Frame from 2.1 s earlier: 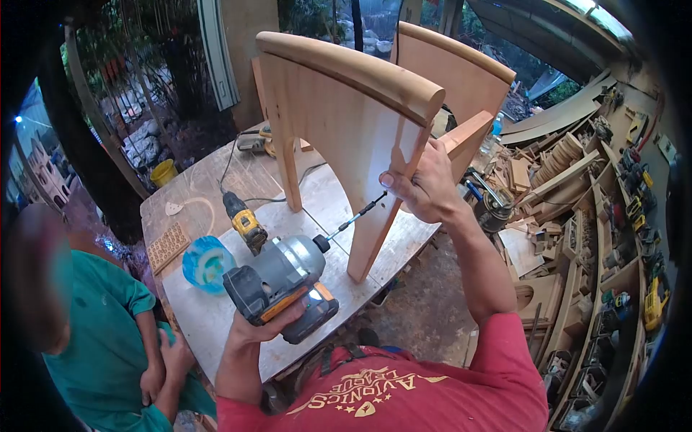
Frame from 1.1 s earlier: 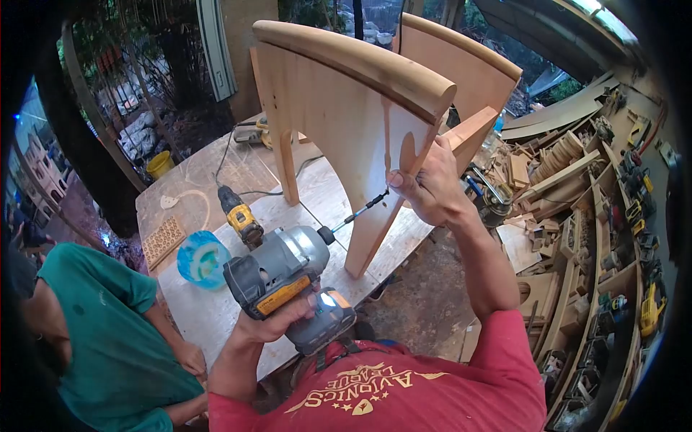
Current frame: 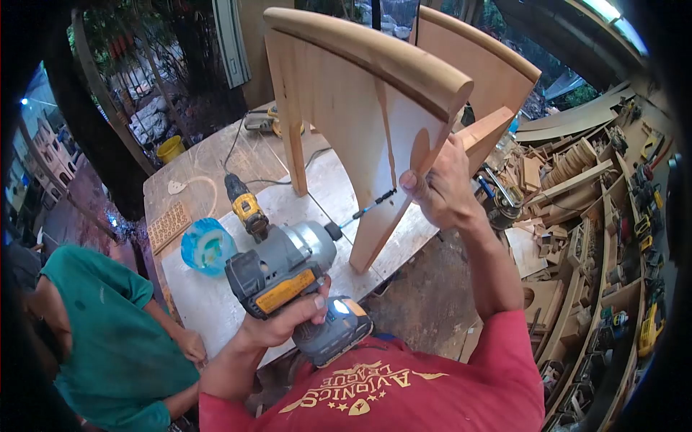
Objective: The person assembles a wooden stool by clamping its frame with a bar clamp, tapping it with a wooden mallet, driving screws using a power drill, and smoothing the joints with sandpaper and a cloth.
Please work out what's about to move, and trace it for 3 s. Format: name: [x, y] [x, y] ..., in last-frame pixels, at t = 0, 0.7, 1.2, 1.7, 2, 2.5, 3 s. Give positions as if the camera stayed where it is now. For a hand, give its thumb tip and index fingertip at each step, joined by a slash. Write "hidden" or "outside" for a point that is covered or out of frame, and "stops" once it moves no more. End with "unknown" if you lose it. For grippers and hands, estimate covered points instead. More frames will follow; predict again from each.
grey cordless impact driver: [288, 275] [299, 263] [301, 267] [304, 270] [300, 263] [305, 265] [323, 262]
wooden stool frame: [411, 132] [416, 130] [420, 133] [423, 137] [422, 132] [419, 127] [396, 108]
left hand: [322, 302]/[324, 277] [334, 288]/[332, 256] [340, 290]/[338, 258] [347, 291]/[345, 266] [321, 286]/[329, 262] [333, 286]/[338, 267] [344, 285]/[351, 263]
right hand: [400, 177]/[405, 165] [395, 184]/[401, 163] [400, 185]/[401, 162] [405, 182]/[406, 168] [417, 181]/[409, 174] [411, 174]/[413, 175] [425, 182]/[431, 181]

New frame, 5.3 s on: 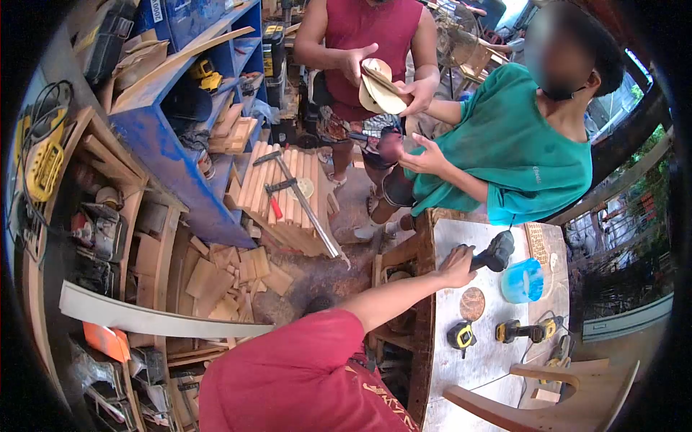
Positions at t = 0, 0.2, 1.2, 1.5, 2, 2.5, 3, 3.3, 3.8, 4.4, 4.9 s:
grey cordless impact driver: [492, 255] [482, 258] [478, 254] stops
left hand: [473, 273]/[472, 246] [453, 275]/[452, 251] [373, 222]/[373, 216] [340, 305]/[339, 301] [443, 426]/[456, 418] [405, 419]/[414, 411] [431, 401]/[438, 396] [420, 431]/[426, 429] outside outside outside
right hand: [551, 430]/outside [550, 423]/outside outside outside outside outside outside outside outside outside unknown

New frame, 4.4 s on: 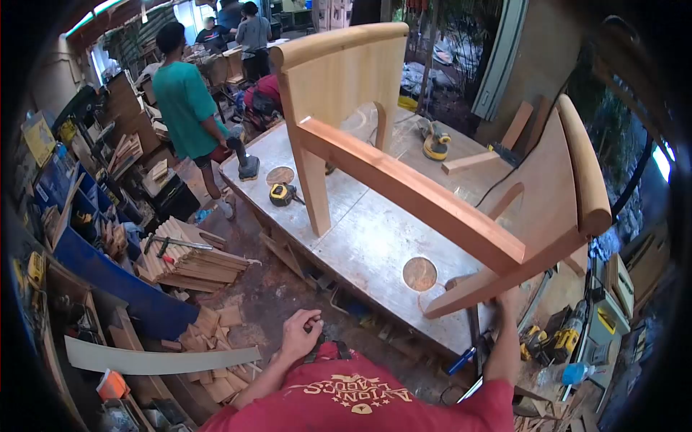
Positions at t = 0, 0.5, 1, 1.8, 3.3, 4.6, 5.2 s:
wooden stool frame: [416, 189] [416, 189] [416, 189] [430, 181] [424, 189] [417, 201] [419, 206]
pinkish cloth rag: hidden [560, 327] [298, 136] [294, 119] [307, 133] [502, 253] [500, 256]
left hand: [319, 323]/[319, 313] [285, 250]/[283, 242] [222, 52]/[240, 28] [284, 36]/[297, 33] [284, 35]/[297, 32] [282, 36]/[300, 30] [283, 36]/[303, 31]
right hand: [499, 283]/[505, 284] [574, 322]/[574, 314] [309, 114]/[323, 105] [294, 114]/[306, 103] [315, 95]/[326, 97] [505, 260]/[512, 252] [509, 259]/[517, 256]

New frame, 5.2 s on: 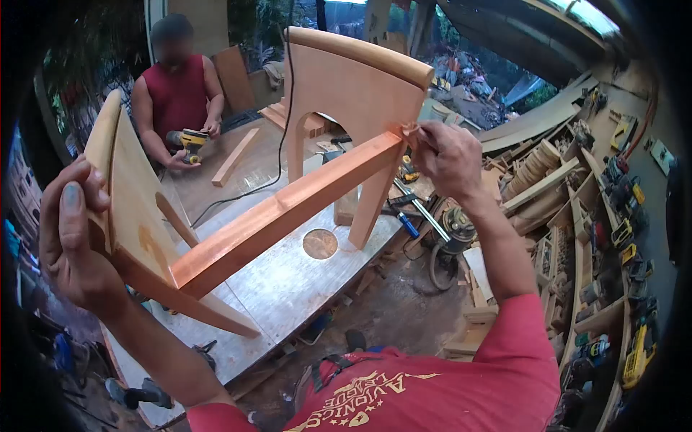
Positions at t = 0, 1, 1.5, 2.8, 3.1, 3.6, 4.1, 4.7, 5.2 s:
wooden stool frame: [290, 205] [280, 190] [298, 200] [297, 199] [298, 195] [277, 212] [318, 236] [410, 283] [348, 310]
pinkish cloth rag: [414, 143] [383, 258] [362, 301] [388, 259] hidden hidden hidden hidden [376, 181]
left hand: [67, 195]/[83, 162] [69, 202]/[82, 167] [48, 224]/[56, 186] [56, 216]/[59, 180] [87, 286]/[50, 230] [216, 290]/[199, 282] [252, 336]/[204, 331] [411, 431]/[355, 431] [409, 413]/outside
right hand: [421, 137]/[422, 132] [384, 227]/[383, 219] [358, 263]/[358, 261] [387, 237]/[392, 247] [376, 212]/[390, 182] [370, 178]/[375, 164] [401, 195]/[403, 183] [410, 195]/[400, 191] [337, 193]/[327, 184]

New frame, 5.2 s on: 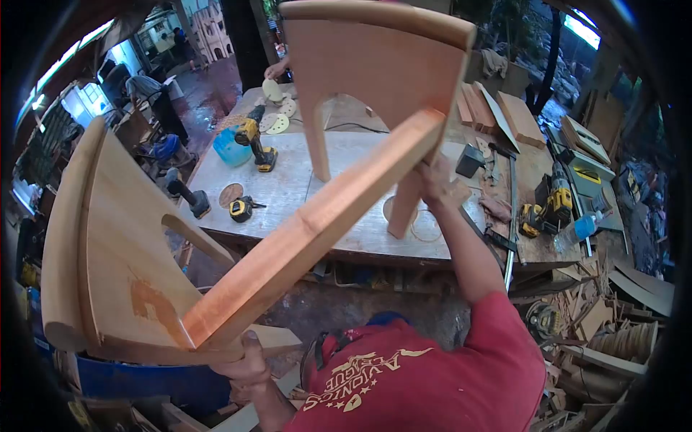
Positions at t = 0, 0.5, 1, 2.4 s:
wooden stool frame: [308, 232] [345, 174] [388, 118] [428, 96]
wooden mallet: [444, 202] [444, 202] [444, 202] [471, 191]
left hand: [248, 336]/[210, 319] [370, 278]/[327, 273] [460, 207]/[392, 217] [489, 172]/[445, 166]
right hand: [411, 160]/[411, 149] [381, 103]/[377, 96] [407, 148]/[403, 126] [479, 213]/[490, 192]

